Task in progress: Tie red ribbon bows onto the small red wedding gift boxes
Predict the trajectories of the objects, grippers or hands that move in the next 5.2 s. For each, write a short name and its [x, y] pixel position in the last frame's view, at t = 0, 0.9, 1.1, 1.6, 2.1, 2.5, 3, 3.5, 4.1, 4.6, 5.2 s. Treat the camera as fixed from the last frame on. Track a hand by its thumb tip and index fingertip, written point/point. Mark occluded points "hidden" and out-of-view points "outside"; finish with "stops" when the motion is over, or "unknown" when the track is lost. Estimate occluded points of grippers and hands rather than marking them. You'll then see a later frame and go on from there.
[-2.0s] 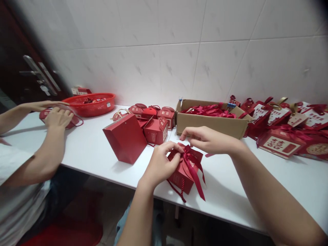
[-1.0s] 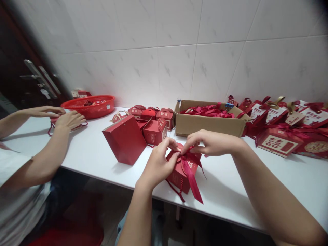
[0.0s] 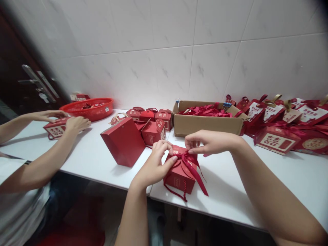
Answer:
left hand: [175, 156]/[174, 156] [180, 158]/[178, 160] [177, 154]/[177, 158] [177, 154]/[180, 159] [178, 154]/[177, 162] [178, 152]/[178, 165] [183, 155]/[176, 160] [187, 154]/[181, 155] [187, 150]/[180, 159] [189, 156]/[172, 163] [188, 155]/[169, 161]
right hand: [191, 155]/[193, 153] [191, 150]/[185, 151] [192, 149]/[186, 151] [189, 148]/[184, 152] [190, 149]/[184, 147] [188, 149]/[186, 142] [191, 154]/[187, 152] [190, 152]/[191, 152] [191, 149]/[193, 147] [191, 149]/[194, 143] [191, 148]/[194, 144]

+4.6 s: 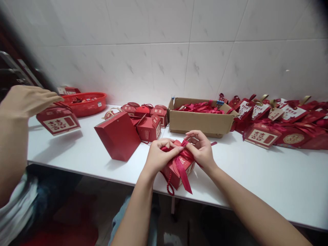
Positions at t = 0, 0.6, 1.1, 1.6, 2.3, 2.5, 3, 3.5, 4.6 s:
small red gift box with ribbon bow: [178, 167] [178, 167] [177, 165] [177, 167] [178, 164] [179, 164] [179, 163] [179, 163] [195, 166]
left hand: [183, 148]/[166, 155] [181, 147]/[163, 154] [181, 148]/[163, 153] [179, 146]/[162, 153] [181, 146]/[165, 153] [181, 146]/[165, 152] [182, 147]/[166, 152] [181, 146]/[172, 153] [174, 158]/[176, 156]
right hand: [184, 143]/[187, 136] [184, 141]/[187, 138] [185, 140]/[187, 138] [183, 141]/[182, 140] [186, 139]/[187, 140] [186, 139]/[187, 140] [186, 138]/[187, 139] [185, 140]/[185, 140] [198, 188]/[206, 161]

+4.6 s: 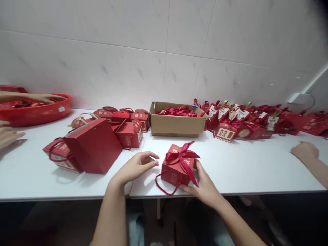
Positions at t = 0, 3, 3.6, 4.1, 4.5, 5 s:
small red gift box with ribbon bow: [178, 166] [215, 131] stops
tall plain red gift box: [95, 146] [140, 156] [145, 154] [149, 156] [156, 156] [168, 159]
white printed wedding card: hidden hidden [158, 116] [157, 117] [165, 102] [173, 130]
left hand: [159, 162]/[160, 160] [127, 144]/[119, 143] [135, 144]/[131, 140] [134, 146]/[132, 137] [146, 150]/[145, 140] [163, 149]/[156, 136]

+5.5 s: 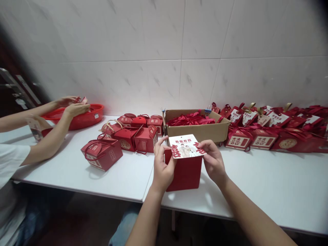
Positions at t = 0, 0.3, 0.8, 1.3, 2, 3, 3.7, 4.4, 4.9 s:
tall plain red gift box: [183, 169] [185, 169] [186, 168] [186, 169] [187, 168] [186, 168] [186, 169] [171, 167] [173, 169]
white printed wedding card: [186, 146] [185, 146] [187, 161] [186, 160] [188, 160] [188, 159] [187, 160] [171, 160] [174, 160]
left hand: [176, 152]/[174, 153] [172, 152]/[174, 150] [169, 156]/[174, 145] [178, 154]/[177, 150] [181, 154]/[178, 146] [180, 153]/[176, 149] [183, 154]/[177, 156] [169, 153]/[164, 154] [172, 154]/[167, 155]
right hand: [202, 153]/[200, 149] [199, 150]/[198, 148] [195, 162]/[196, 141] [192, 154]/[194, 150] [194, 153]/[195, 149] [193, 153]/[194, 150] [192, 154]/[193, 151] [197, 132]/[194, 123] [205, 139]/[202, 133]

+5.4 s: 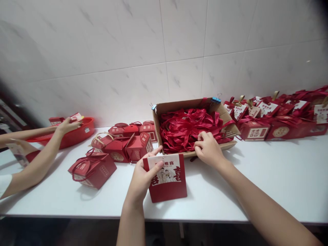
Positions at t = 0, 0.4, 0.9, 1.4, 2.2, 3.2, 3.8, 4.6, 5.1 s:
tall plain red gift box: [167, 178] [166, 178] [165, 179] [165, 178] [166, 176] [181, 171] [178, 163] [181, 169] [182, 171]
white printed wedding card: [165, 169] [165, 169] [165, 169] [164, 169] [165, 166] [180, 160] [177, 155] [180, 156] [180, 158]
dark red handle strap: hidden hidden hidden hidden [195, 142] [199, 161] [196, 185] [196, 154] [197, 172]
left hand: [163, 161]/[161, 151] [164, 161]/[162, 150] [164, 161]/[163, 153] [164, 160]/[163, 152] [164, 158]/[160, 159] [177, 159]/[167, 152] [188, 177]/[193, 177] [173, 156]/[151, 142] [175, 158]/[157, 146]
right hand: [197, 145]/[195, 151] [194, 145]/[187, 135] [175, 136]/[169, 128] [161, 129]/[165, 129] [201, 138]/[201, 134] [199, 162]/[201, 161] [197, 181]/[198, 180] [197, 154]/[197, 152] [190, 160]/[189, 158]

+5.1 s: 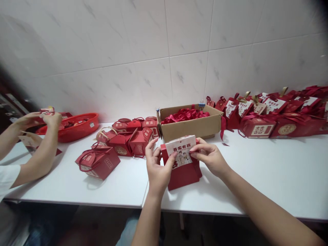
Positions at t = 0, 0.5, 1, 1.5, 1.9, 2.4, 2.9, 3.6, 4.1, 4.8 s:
tall plain red gift box: [183, 165] [183, 164] [183, 166] [188, 167] [190, 167] [191, 168] [195, 166] [199, 154] [181, 164] [182, 165]
white printed wedding card: [181, 152] [181, 154] [181, 156] [187, 157] [188, 158] [190, 160] [193, 161] [199, 150] [182, 164] [185, 166]
dark red handle strap: [197, 166] [197, 167] [190, 162] [188, 155] [192, 153] [194, 151] [196, 154] [198, 152] [157, 166] [177, 179]
left hand: [176, 152]/[158, 140] [176, 153]/[170, 149] [175, 154]/[171, 148] [180, 157]/[177, 151] [182, 158]/[180, 153] [185, 159]/[182, 152] [186, 164]/[183, 155] [192, 163]/[191, 168] [153, 165]/[135, 161] [177, 171]/[184, 166]
right hand: [191, 154]/[190, 152] [189, 156]/[190, 156] [190, 161]/[188, 163] [192, 154]/[189, 155] [194, 153]/[190, 152] [195, 151]/[193, 147] [197, 157]/[202, 154] [204, 144]/[211, 145] [191, 172]/[193, 175] [191, 175]/[193, 178]

